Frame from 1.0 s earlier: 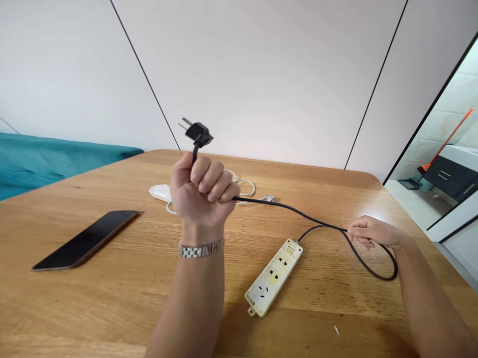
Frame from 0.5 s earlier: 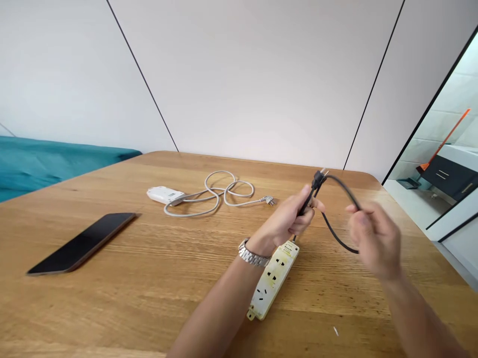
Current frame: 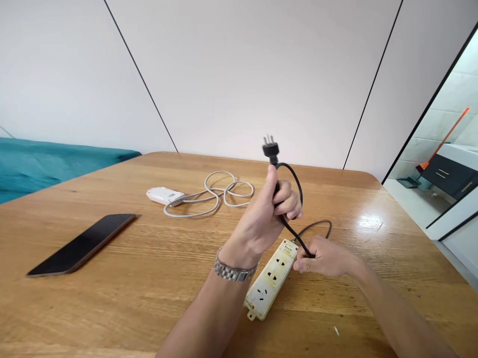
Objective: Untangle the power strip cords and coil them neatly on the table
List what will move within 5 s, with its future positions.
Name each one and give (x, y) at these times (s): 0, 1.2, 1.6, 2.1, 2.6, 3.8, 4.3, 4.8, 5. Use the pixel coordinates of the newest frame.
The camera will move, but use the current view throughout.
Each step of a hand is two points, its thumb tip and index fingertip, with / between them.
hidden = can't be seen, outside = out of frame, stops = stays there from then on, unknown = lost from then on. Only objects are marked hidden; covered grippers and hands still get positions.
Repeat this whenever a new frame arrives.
cream power strip with black cord: (273, 278) (279, 261) (270, 248) (330, 213) (321, 246) (315, 239) (308, 225) (350, 209) (369, 207)
left hand: (276, 158)/(273, 203) (318, 183)/(305, 207) (224, 163)/(236, 204) (259, 164)/(258, 194) unknown
right hand: (288, 269)/(310, 273) (290, 245)/(307, 249) (279, 274)/(278, 232) (325, 217)/(329, 206) (335, 244)/(311, 230) (316, 246)/(316, 225) (299, 244)/(304, 224) (346, 221)/(348, 209) (368, 217)/(369, 207)

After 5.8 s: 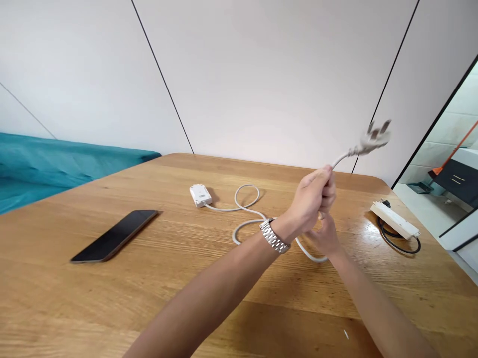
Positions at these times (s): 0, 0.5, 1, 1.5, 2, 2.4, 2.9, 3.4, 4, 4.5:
white power strip with white cord: (200, 195) (224, 206) (230, 208) (230, 208) (229, 209) (227, 210) (224, 212) (243, 212) (290, 222) (290, 235)
left hand: (334, 158)/(322, 185) (205, 121)/(208, 131) (314, 186)/(320, 208) (272, 159)/(269, 186) (150, 151)/(157, 195) (330, 188)/(316, 209) (313, 175)/(299, 200) (126, 153)/(139, 201) (336, 195)/(321, 213) (208, 155)/(220, 179)
right hand: (301, 223)/(305, 210) (347, 201)/(355, 212) (311, 220)/(321, 231) (295, 245)/(303, 244) (340, 205)/(349, 210) (355, 199)/(342, 199) (288, 252)/(307, 255) (329, 208)/(340, 217) (299, 235)/(309, 211) (310, 239)/(310, 244)

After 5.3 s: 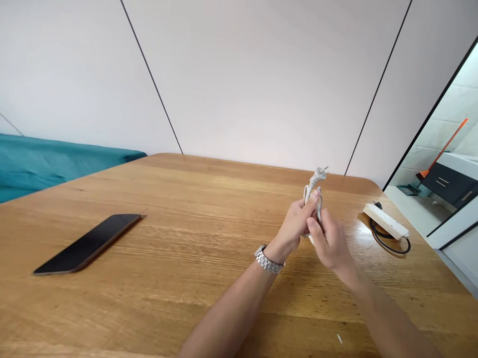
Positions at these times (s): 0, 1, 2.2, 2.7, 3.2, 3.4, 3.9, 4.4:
white power strip with white cord: (312, 204) (339, 237) (342, 210) stops
left hand: (323, 192)/(312, 215) (362, 292)/(353, 282) (356, 244)/(355, 217) (265, 246)/(254, 258) (268, 247)/(257, 258) stops
right hand: (306, 219)/(310, 228) (372, 263)/(373, 241) (358, 245)/(358, 240) (341, 259)/(353, 277) (347, 259)/(356, 273) (360, 254)/(369, 270) (349, 262)/(359, 278) (347, 265)/(354, 278)

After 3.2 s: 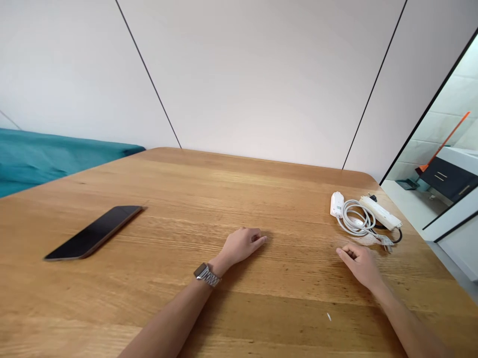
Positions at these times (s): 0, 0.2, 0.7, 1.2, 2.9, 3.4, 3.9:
left hand: (265, 237)/(255, 247) (267, 237)/(256, 247) (267, 238)/(257, 247) (267, 238)/(257, 247) (285, 264)/(274, 272) unknown
right hand: (340, 248)/(348, 261) (353, 244)/(361, 259) (342, 251)/(351, 266) (340, 254)/(347, 266) (374, 239)/(386, 231) (372, 241)/(382, 231) (381, 235)/(382, 232)

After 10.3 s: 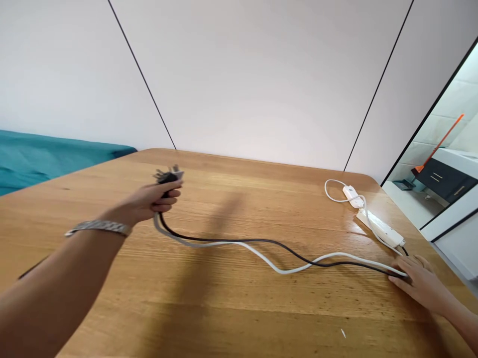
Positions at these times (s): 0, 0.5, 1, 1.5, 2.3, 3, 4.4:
cream power strip with black cord: (380, 229) (380, 227) (370, 217) (381, 232) (383, 232) (379, 231) (372, 233)
white power strip with white cord: (353, 196) (353, 196) (354, 198) (359, 199) (358, 198) (362, 199) (352, 198)
right hand: (391, 277)/(391, 270) (338, 269)/(328, 247) (361, 230)/(352, 231) (392, 183)/(393, 192) (353, 264)/(347, 213) (343, 191)/(346, 202) (314, 217)/(310, 230)

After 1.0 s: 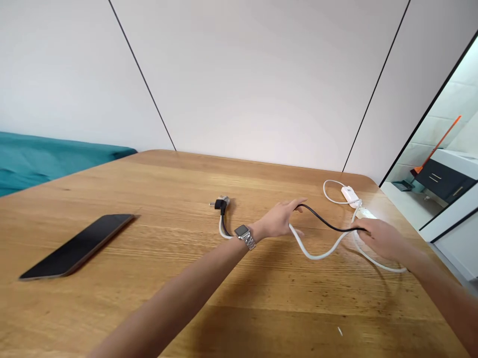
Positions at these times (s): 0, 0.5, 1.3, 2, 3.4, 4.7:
cream power strip with black cord: (367, 216) (376, 229) (379, 229) (375, 229) (369, 231) (307, 219)
white power strip with white cord: (351, 197) (355, 197) (354, 197) (358, 197) (349, 197) (341, 193)
left hand: (305, 239)/(309, 205) (319, 160)/(292, 162) (276, 161)/(271, 179) (262, 214)/(248, 223) (305, 225)/(305, 227) (283, 200)/(274, 205)
right hand: (358, 228)/(350, 230) (387, 182)/(390, 191) (349, 261)/(344, 211) (341, 190)/(344, 201) (311, 215)/(308, 229) (334, 203)/(337, 194)

